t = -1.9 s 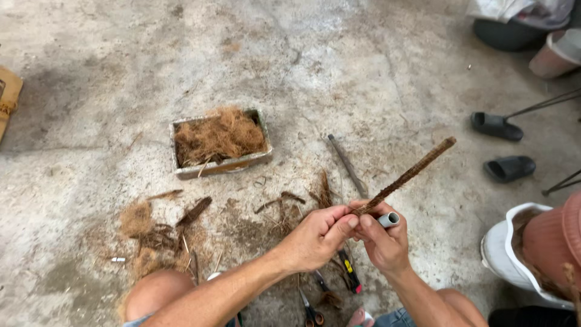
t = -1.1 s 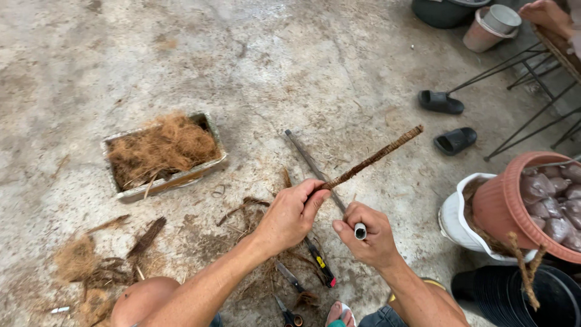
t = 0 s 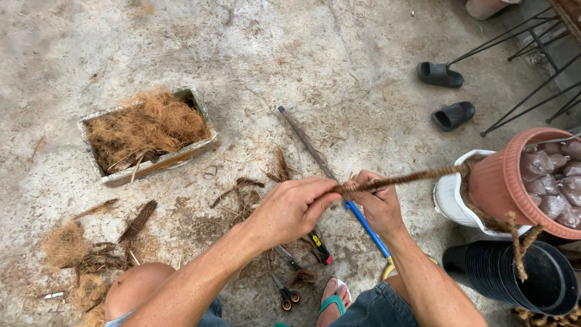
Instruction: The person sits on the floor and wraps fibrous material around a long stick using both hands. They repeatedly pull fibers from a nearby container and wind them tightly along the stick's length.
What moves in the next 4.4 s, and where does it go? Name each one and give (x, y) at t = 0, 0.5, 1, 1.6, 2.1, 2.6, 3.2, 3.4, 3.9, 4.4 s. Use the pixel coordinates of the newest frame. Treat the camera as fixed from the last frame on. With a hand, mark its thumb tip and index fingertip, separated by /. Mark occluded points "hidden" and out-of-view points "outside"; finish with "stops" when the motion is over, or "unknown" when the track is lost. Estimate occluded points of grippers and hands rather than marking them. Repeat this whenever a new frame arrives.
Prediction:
fiber-wrapped wooden stick: (381, 183) (355, 147) (343, 145) (320, 176) (336, 239) (342, 149) (327, 182) (316, 214) (354, 199) (335, 161)
short gray pipe spool: (373, 192) (358, 208) (348, 207) (327, 238) (359, 203) (358, 187) (320, 235) (331, 234) (354, 195) (337, 213)
left hand: (338, 201)/(339, 193) (323, 173)/(317, 160) (313, 169)/(308, 165) (295, 184)/(297, 183) (318, 238)/(316, 236) (312, 178)/(313, 163) (307, 186)/(306, 188) (303, 212)/(309, 212) (323, 210)/(327, 204) (313, 181)/(313, 180)
right hand: (350, 188)/(358, 197) (331, 199)/(346, 208) (325, 200)/(342, 206) (328, 230)/(330, 225) (336, 210)/(353, 209) (333, 191)/(347, 202) (319, 221)/(324, 223) (329, 222)/(330, 224) (333, 205)/(340, 209) (318, 209)/(334, 214)

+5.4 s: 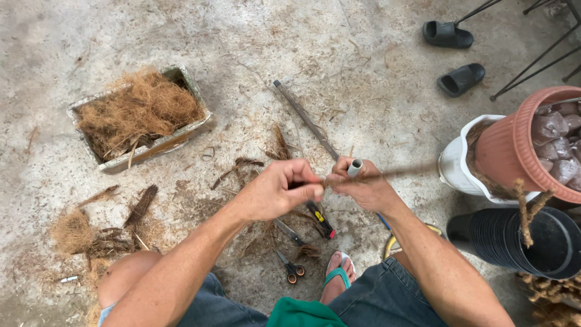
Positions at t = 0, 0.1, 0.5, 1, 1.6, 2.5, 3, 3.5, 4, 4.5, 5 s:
fiber-wrapped wooden stick: (359, 179) (354, 147) (341, 140) (310, 127) (324, 212) (315, 132) (321, 221) (334, 127) (351, 140) stops
short gray pipe spool: (354, 168) (356, 163) (341, 184) (322, 206) (346, 182) (323, 201) (334, 189) (351, 183) (356, 160) stops
left hand: (320, 192)/(317, 192) (318, 176)/(319, 170) (317, 165)/(315, 162) (291, 145)/(289, 149) (306, 209)/(308, 208) (293, 155)/(292, 157) (293, 215)/(301, 213) (313, 156)/(310, 152) (318, 168)/(317, 166) (321, 166)/(323, 160) (322, 172)/(319, 160)
right hand: (327, 182)/(343, 185) (331, 170)/(335, 179) (317, 183)/(334, 187) (309, 203)/(331, 203) (324, 181)/(341, 184) (313, 189)/(322, 195) (318, 194)/(330, 192) (325, 179)/(342, 188) (330, 160)/(322, 154) (331, 158)/(324, 157) (329, 159)/(324, 159)

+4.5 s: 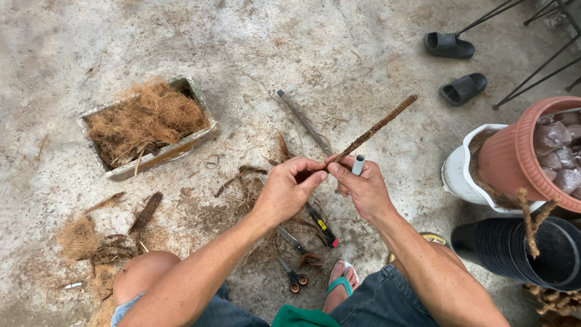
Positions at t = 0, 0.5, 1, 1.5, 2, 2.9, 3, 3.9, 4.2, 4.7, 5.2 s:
fiber-wrapped wooden stick: (352, 147) (350, 147) (352, 147) (352, 145) (346, 137) (364, 158) (362, 158) (372, 147) (373, 146) (369, 141) (333, 123)
short gray pipe spool: (358, 165) (356, 168) (356, 169) (358, 168) (368, 171) (373, 185) (374, 189) (369, 182) (367, 177) (365, 171) (354, 193)
left hand: (324, 175)/(326, 169) (325, 180)/(322, 169) (324, 183)/(321, 164) (325, 184)/(325, 173) (327, 175)/(332, 186) (329, 192)/(330, 207) (328, 193)/(329, 207) (334, 186)/(344, 193) (334, 179)/(336, 180) (331, 177)/(333, 179) (310, 155)/(312, 161)
right hand: (333, 167)/(327, 166) (331, 167)/(326, 168) (331, 166)/(330, 174) (333, 166)/(331, 175) (345, 172)/(333, 168) (342, 194)/(334, 181) (341, 194)/(331, 183) (346, 184)/(338, 181) (343, 177)/(336, 175) (342, 172)/(333, 168) (328, 189)/(325, 180)

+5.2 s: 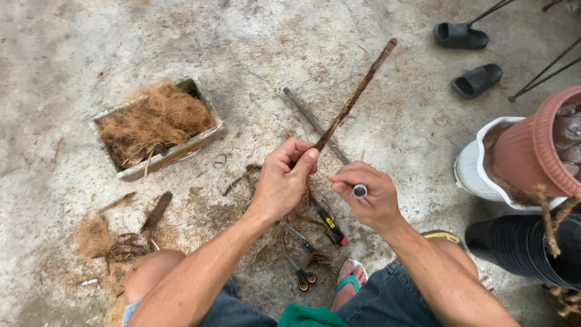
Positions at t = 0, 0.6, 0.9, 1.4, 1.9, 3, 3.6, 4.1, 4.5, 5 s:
fiber-wrapped wooden stick: (339, 119) (325, 126) (321, 173) (343, 240) (346, 147) (360, 200) (330, 165) (323, 167) (324, 226) (370, 206)
short gray pipe spool: (360, 191) (329, 211) (329, 227) (346, 186) (346, 173) (350, 185) (323, 214) (322, 225) (339, 204) (354, 184)
left hand: (315, 152)/(318, 158) (300, 153)/(298, 149) (292, 179)/(301, 179) (314, 236)/(316, 235) (308, 178)/(309, 173) (316, 210)/(318, 208) (305, 181)/(306, 182) (293, 174)/(298, 176) (304, 211)/(303, 214) (314, 206)/(319, 201)
right hand: (333, 187)/(330, 178) (316, 201)/(336, 203) (327, 212)/(332, 214) (329, 205)/(351, 200) (330, 180)/(340, 188) (332, 202)/(342, 202) (324, 213)/(324, 205) (326, 222)/(325, 213) (323, 204)/(334, 200) (331, 193)/(341, 201)

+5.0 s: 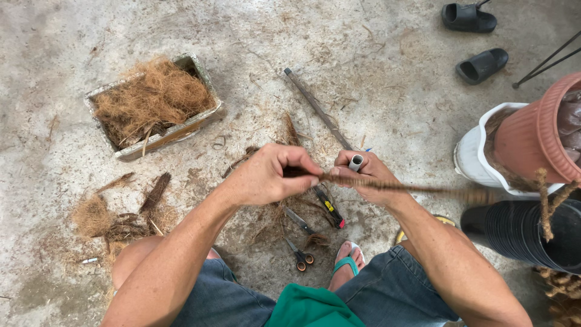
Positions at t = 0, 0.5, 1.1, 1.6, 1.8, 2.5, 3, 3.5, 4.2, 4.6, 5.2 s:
fiber-wrapped wooden stick: (370, 184) (348, 125) (347, 223) (374, 127) (372, 130) (428, 120) (491, 129) (468, 117) (437, 103) (430, 110) (424, 106)
short gray pipe spool: (355, 163) (336, 187) (347, 184) (374, 153) (374, 155) (435, 143) (528, 150) (497, 135) (445, 128) (437, 136) (425, 133)
thin dark husk strip: (234, 164) (234, 164) (234, 164) (234, 164) (234, 164) (234, 164) (234, 164) (239, 164) (199, 166) stops
left hand: (314, 184)/(318, 180) (312, 150)/(312, 145) (307, 209)/(312, 206) (325, 164)/(329, 157) (322, 159)/(335, 160) (275, 172)/(277, 172) (230, 195)/(230, 198) (232, 180)/(225, 176) (211, 182)/(201, 184) (243, 179)/(241, 173) (266, 174)/(267, 166)
right hand: (332, 172)/(341, 181) (320, 181)/(334, 181) (325, 200)/(342, 194) (349, 156)/(336, 153) (349, 160)/(337, 160) (407, 138)/(392, 136) (497, 130)/(477, 130) (469, 120)/(453, 124) (414, 115)/(404, 114) (405, 124)/(395, 121) (394, 125)/(387, 122)

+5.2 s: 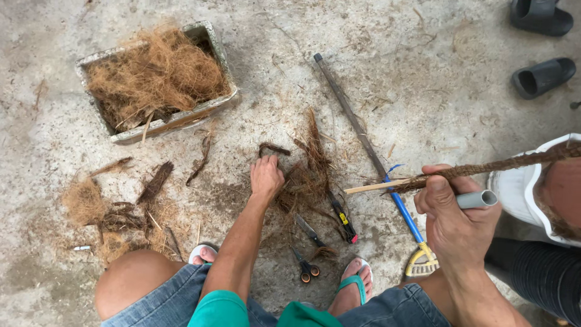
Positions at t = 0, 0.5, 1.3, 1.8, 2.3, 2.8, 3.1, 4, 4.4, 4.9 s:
fiber-wrapped wooden stick: (481, 167) (474, 168) (499, 169) (506, 179) (484, 156) (424, 122) (408, 119) (411, 129) (404, 133) (497, 140)
short gray pipe spool: (474, 200) (472, 198) (482, 202) (486, 213) (461, 191) (407, 166) (395, 164) (382, 171) (382, 171) (460, 164)
long brown coconut husk piece: (315, 145) (315, 145) (304, 147) (301, 140) (297, 134) (309, 128) (327, 126) (350, 167) (340, 176) (391, 152)
left hand: (273, 170)/(275, 162) (291, 150)/(293, 140) (285, 155)/(287, 146) (293, 149)/(289, 148) (299, 141)/(289, 139) (307, 136)/(302, 135) (322, 137)/(317, 124) (330, 194)/(324, 184) (329, 189)/(324, 170) (326, 211)/(327, 185)
right hand: (438, 181)/(428, 170) (435, 180)/(426, 171) (447, 182)/(435, 171) (446, 191)/(436, 179) (423, 173)/(414, 168) (379, 159)/(379, 166) (372, 158)/(379, 176) (351, 169)/(354, 170) (350, 166)/(353, 168) (426, 146)/(425, 146)

